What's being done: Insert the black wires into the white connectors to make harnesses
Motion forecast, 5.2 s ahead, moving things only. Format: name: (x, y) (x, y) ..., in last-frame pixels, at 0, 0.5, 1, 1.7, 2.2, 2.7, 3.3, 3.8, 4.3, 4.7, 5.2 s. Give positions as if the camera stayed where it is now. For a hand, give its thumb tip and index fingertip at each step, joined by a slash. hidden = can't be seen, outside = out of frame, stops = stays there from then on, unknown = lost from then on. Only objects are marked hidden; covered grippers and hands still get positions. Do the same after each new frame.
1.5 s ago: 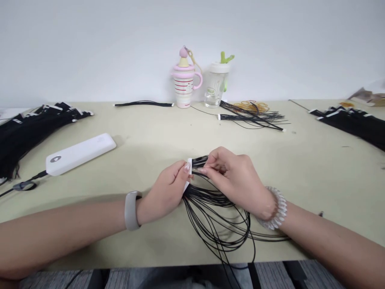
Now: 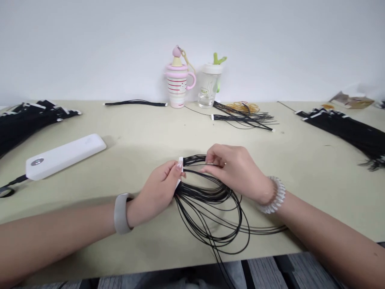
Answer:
black wire harness with white connectors: (211, 197) (208, 186) (212, 188) (213, 188) (212, 195) (210, 202) (210, 204) (210, 203) (213, 200) (212, 201) (212, 195)
left hand: (183, 163)/(181, 179) (174, 157)/(176, 172) (179, 158)/(179, 174) (180, 158)/(181, 172) (180, 160)/(179, 178) (183, 162)/(178, 181) (185, 164)/(180, 182) (188, 162)/(180, 181) (183, 158)/(178, 175) stops
right hand: (202, 170)/(210, 165) (210, 198)/(235, 202) (197, 194)/(205, 205) (237, 146)/(234, 147) (216, 158)/(217, 160) (201, 171)/(204, 176) (204, 173)/(205, 177) (202, 173)/(206, 177) (199, 201)/(222, 209) (194, 198)/(207, 209) (223, 177)/(225, 184)

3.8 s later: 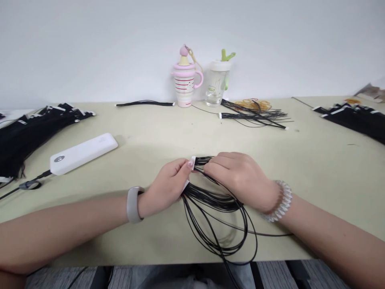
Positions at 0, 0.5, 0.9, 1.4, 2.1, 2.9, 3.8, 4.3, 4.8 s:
black wire harness with white connectors: (217, 202) (219, 200) (218, 200) (219, 195) (216, 197) (217, 203) (216, 203) (214, 183) (215, 183)
left hand: (194, 161)/(186, 179) (189, 157)/(184, 174) (190, 158)/(184, 174) (190, 158)/(183, 175) (190, 159)/(184, 176) (195, 165)/(186, 180) (199, 166)/(192, 180) (185, 154)/(187, 166) (186, 153)/(187, 166)
right hand: (208, 172)/(212, 176) (205, 200)/(229, 209) (200, 197)/(213, 208) (230, 177)/(232, 184) (214, 166)/(217, 172) (207, 170)/(208, 177) (205, 171)/(208, 177) (217, 180)/(238, 187) (240, 176)/(247, 186)

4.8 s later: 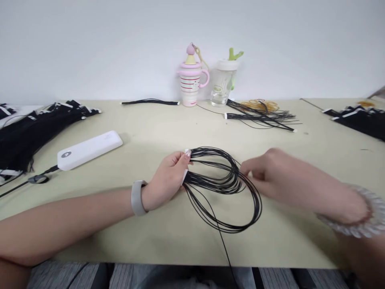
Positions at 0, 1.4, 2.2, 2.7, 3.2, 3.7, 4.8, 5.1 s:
black wire harness with white connectors: (220, 185) (219, 199) (216, 185) (219, 188) (219, 192) (219, 200) stops
left hand: (191, 153)/(191, 166) (194, 158)/(187, 177) (188, 150)/(188, 166) (191, 153)/(190, 169) (192, 156)/(189, 173) (198, 161)/(187, 177) stops
right hand: (246, 178)/(253, 189) (217, 172)/(217, 177) (212, 202)/(241, 206) (251, 152)/(249, 155) (230, 150)/(231, 154) (211, 170)/(213, 177) (214, 170)/(218, 177) (214, 171)/(220, 178)

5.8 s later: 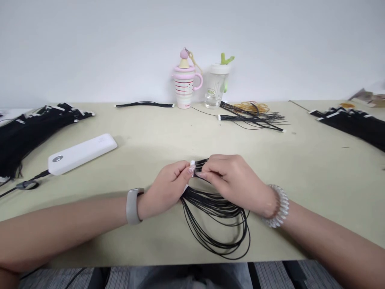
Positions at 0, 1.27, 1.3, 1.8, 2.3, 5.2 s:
black wire harness with white connectors: (215, 206) hidden hidden (137, 97) stops

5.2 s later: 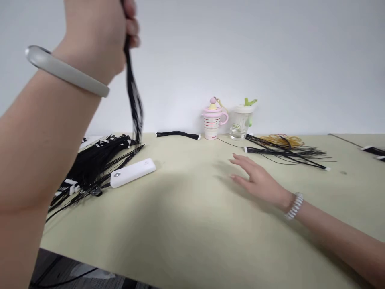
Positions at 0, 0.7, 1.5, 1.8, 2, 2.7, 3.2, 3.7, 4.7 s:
black wire harness with loose ends: hidden (251, 176) (264, 216) (267, 218) (267, 218) (269, 218) (233, 164) (226, 154) (244, 178)
right hand: (233, 176)/(230, 162) (251, 181)/(262, 193) (220, 171)/(233, 183) (220, 171)/(231, 183) (220, 173)/(229, 184) (228, 176)/(235, 186) (254, 160)/(251, 164) (277, 143)/(278, 143) (284, 127)/(287, 128)

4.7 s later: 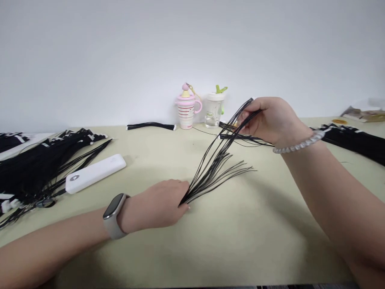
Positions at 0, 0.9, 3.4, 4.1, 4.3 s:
black wire harness with loose ends: (214, 165) (210, 140) (182, 149) (210, 135) (211, 133)
left hand: (191, 205)/(184, 201) (175, 152)/(161, 167) unknown
right hand: (247, 112)/(248, 113) (302, 73)/(284, 77) (261, 164)/(227, 134) (268, 87)/(272, 54) (278, 78)/(284, 46)

